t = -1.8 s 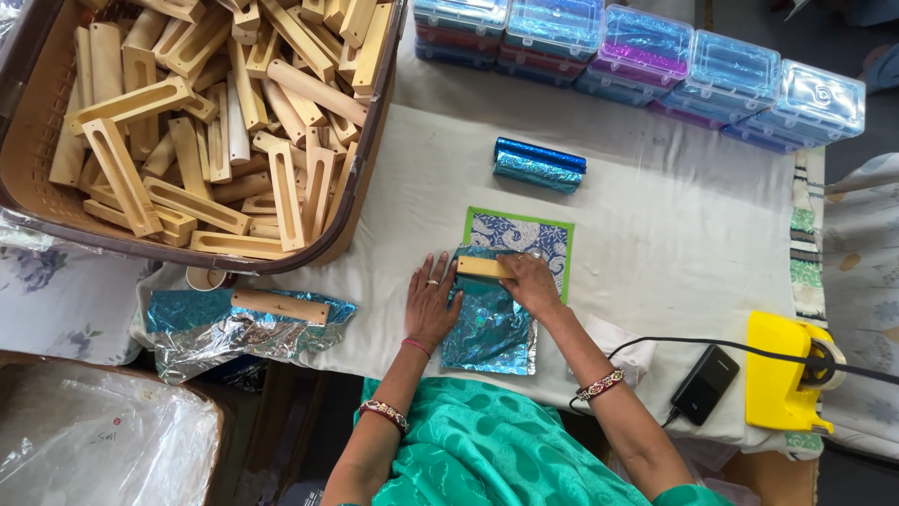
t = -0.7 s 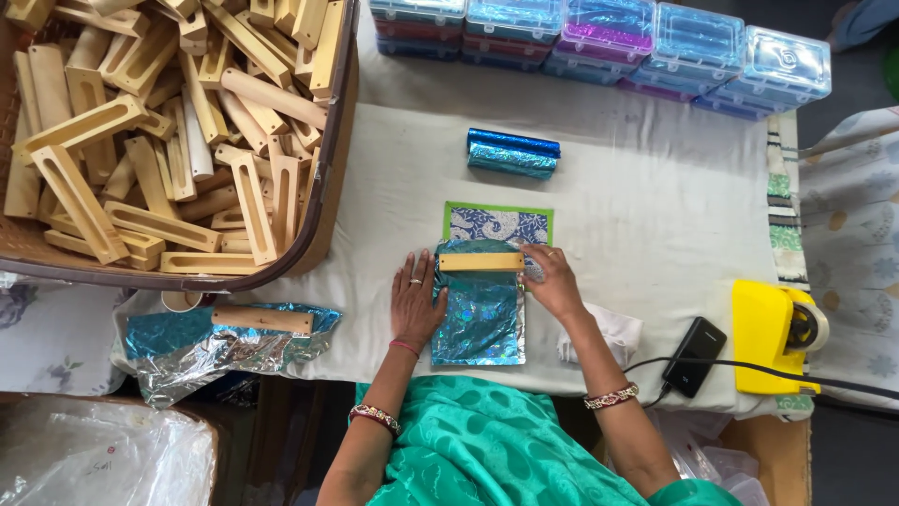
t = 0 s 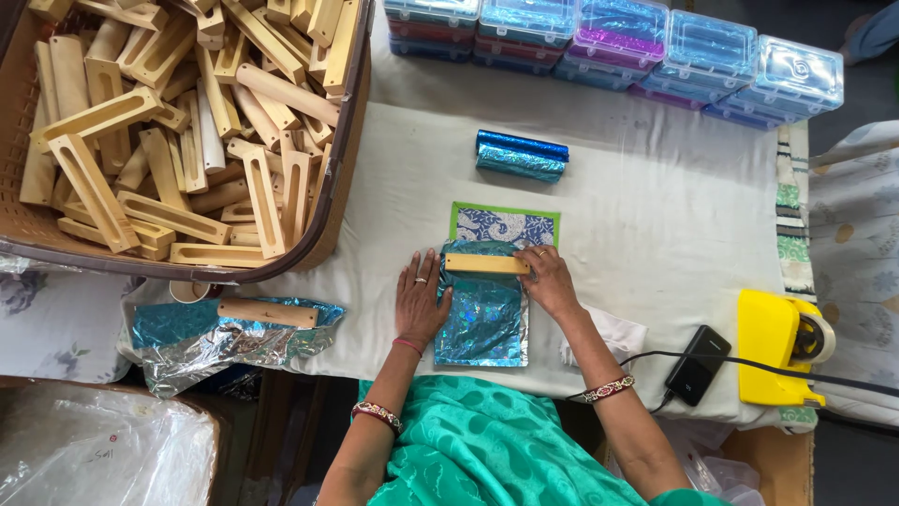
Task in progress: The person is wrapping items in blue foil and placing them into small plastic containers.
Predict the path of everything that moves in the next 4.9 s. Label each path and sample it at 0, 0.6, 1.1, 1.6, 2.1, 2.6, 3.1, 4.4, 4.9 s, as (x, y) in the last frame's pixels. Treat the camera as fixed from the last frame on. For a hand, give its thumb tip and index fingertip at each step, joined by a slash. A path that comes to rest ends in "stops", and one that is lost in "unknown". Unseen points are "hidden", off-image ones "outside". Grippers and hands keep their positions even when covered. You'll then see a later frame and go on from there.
blue foil wrapper: (483, 309) (482, 307) (484, 307) (484, 305) (490, 293) (493, 288) (492, 285) (493, 289) (489, 292)
left hand: (448, 289)/(436, 256) (454, 261)/(433, 233) (455, 266)/(442, 253) (455, 270)/(446, 243) (456, 265)/(458, 246) (451, 260)/(456, 245) (454, 261)/(456, 253) (457, 276)/(454, 255) (457, 277)/(454, 256)
right hand: (520, 279)/(516, 253) (515, 265)/(527, 231) (515, 269)/(528, 237) (515, 273)/(524, 258) (519, 271)/(523, 247) (530, 262)/(528, 238) (511, 261)/(519, 243) (512, 279)/(521, 254) (511, 279)/(518, 251)

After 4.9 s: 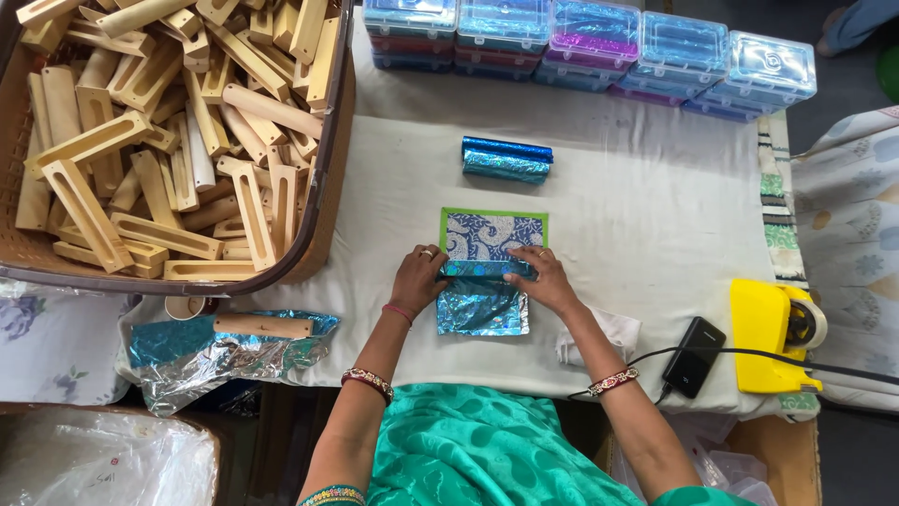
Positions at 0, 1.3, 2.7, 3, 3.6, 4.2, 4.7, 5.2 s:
blue foil wrapper: (483, 295) (482, 295) (488, 278) (488, 282) (488, 282) (491, 275) (483, 275) (493, 273)
left hand: (450, 282)/(446, 261) (447, 284)/(442, 246) (470, 272)/(461, 242) (467, 274)/(460, 255) (461, 287)/(458, 259) (465, 277)/(458, 261) (442, 288)/(438, 252) (456, 276)/(455, 254)
right hand: (504, 281)/(510, 253) (506, 290)/(513, 272) (512, 278)/(513, 252) (510, 284)/(514, 259) (512, 287)/(513, 261) (511, 281)/(515, 260) (510, 290)/(512, 261) (526, 293)/(542, 256)

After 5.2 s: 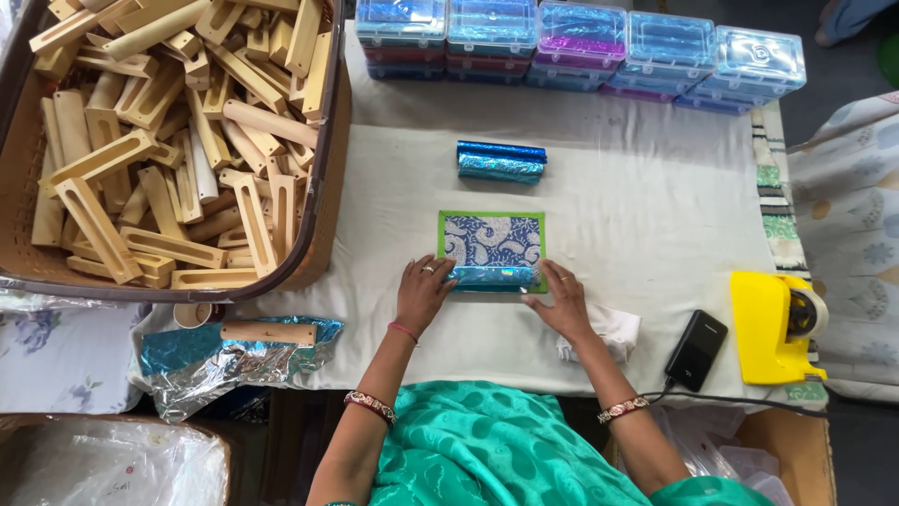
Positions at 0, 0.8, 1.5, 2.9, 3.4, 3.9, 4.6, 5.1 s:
blue foil wrapper: (492, 277) (477, 284) (478, 287) (478, 266) (489, 216) (491, 190) stops
left hand: (455, 281)/(453, 259) (451, 293)/(444, 263) (445, 296)/(438, 274) (454, 275)/(449, 250) (437, 288)/(428, 265) (438, 289)/(429, 268) (436, 291)/(427, 268) (432, 295)/(425, 273)
right hand: (525, 295)/(539, 258) (500, 293)/(501, 268) (505, 305)/(507, 274) (495, 283)/(495, 259) (505, 232)/(503, 209) (507, 204)/(507, 183) (513, 245)/(518, 221) (509, 344)/(509, 326)

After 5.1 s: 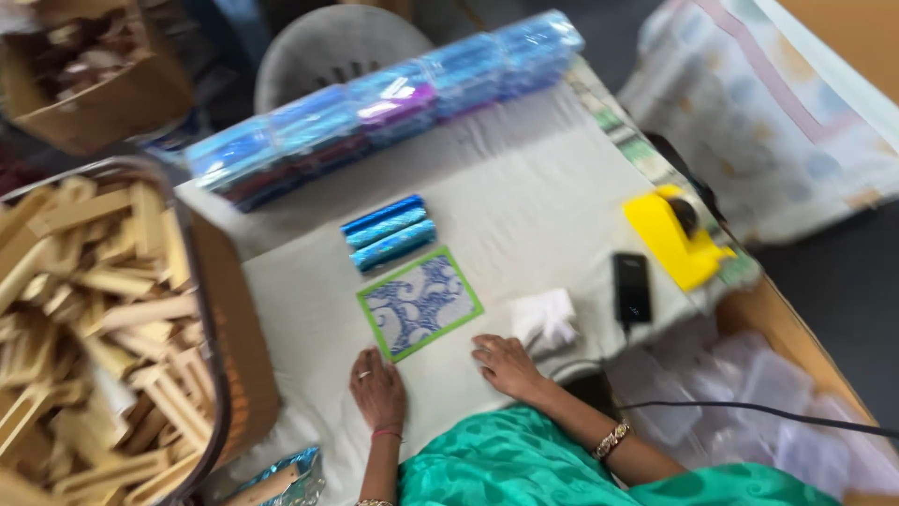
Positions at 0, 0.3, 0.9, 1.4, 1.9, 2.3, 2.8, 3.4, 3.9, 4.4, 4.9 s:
clear plastic container: hidden hidden hidden (683, 358) (677, 355) outside (515, 299) (422, 305) (429, 293) stops
white cloth: (544, 319) (544, 319) (544, 319) (544, 319) (544, 319) (544, 319) (544, 319) (544, 319) (550, 325) (481, 258) (427, 261)
left hand: (391, 366)/(375, 349) (388, 368)/(374, 351) (384, 363)/(368, 348) (390, 371)/(373, 352) (392, 372)/(375, 350) (393, 371)/(377, 350) (393, 375)/(376, 355) (383, 345)/(368, 331) (424, 337)/(369, 283) (433, 342)/(375, 292) (428, 337)/(375, 292)
right hand: (482, 370)/(475, 353) (517, 357)/(516, 340) (660, 465)/(656, 461) (653, 336)/(648, 341) (677, 345)/(680, 353) outside/(739, 485) (564, 319)/(568, 290) (482, 258)/(489, 238) (527, 344)/(544, 303) (487, 254)/(496, 240) (416, 289)/(414, 264)

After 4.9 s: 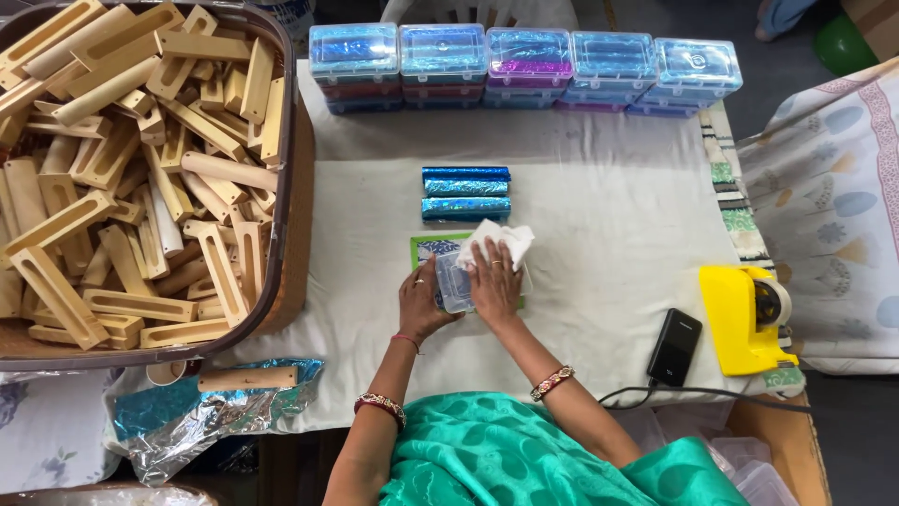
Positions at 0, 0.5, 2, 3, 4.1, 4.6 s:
clear plastic container: (478, 278) (480, 273) (487, 273) (481, 275) (489, 264) (478, 269)
white cloth: (496, 245) (509, 264) (464, 253) (529, 257) (555, 250) (505, 238)
left hand: (463, 315)/(431, 253) (464, 312)/(433, 255) (462, 307)/(434, 257) (465, 309)/(433, 255) (474, 291)/(455, 260) (471, 296)/(455, 268)
right hand: (470, 266)/(477, 242) (495, 300)/(484, 279) (455, 290)/(441, 269) (509, 284)/(505, 260) (557, 267)/(561, 251) (492, 267)/(488, 246)

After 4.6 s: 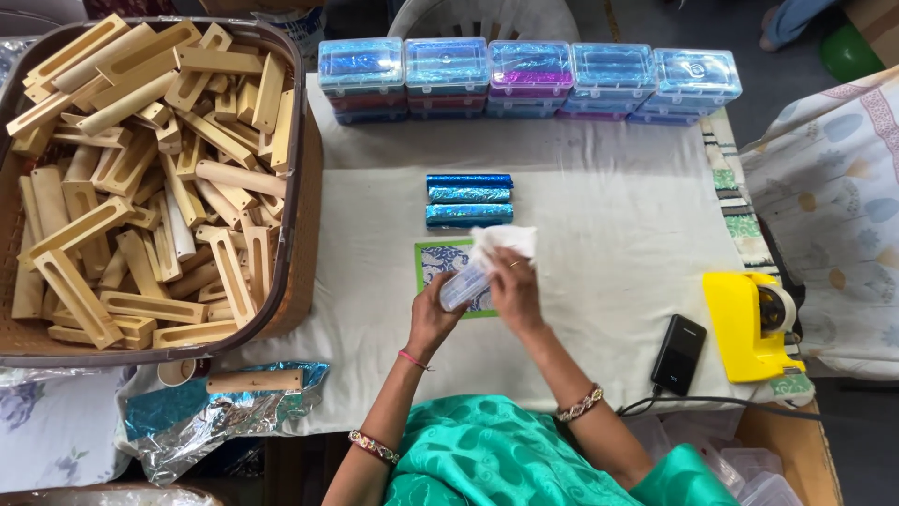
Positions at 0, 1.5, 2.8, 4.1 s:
clear plastic container: (476, 277) (458, 285) (461, 273) (461, 271)
white cloth: (503, 246) (505, 277) (486, 278) (513, 266)
left hand: (470, 303)/(454, 276) (439, 299)/(427, 283) (437, 294)/(446, 295) (455, 314)/(408, 268)
right hand: (490, 274)/(487, 254) (504, 266)/(504, 266) (491, 290)/(489, 272) (519, 267)/(522, 254)

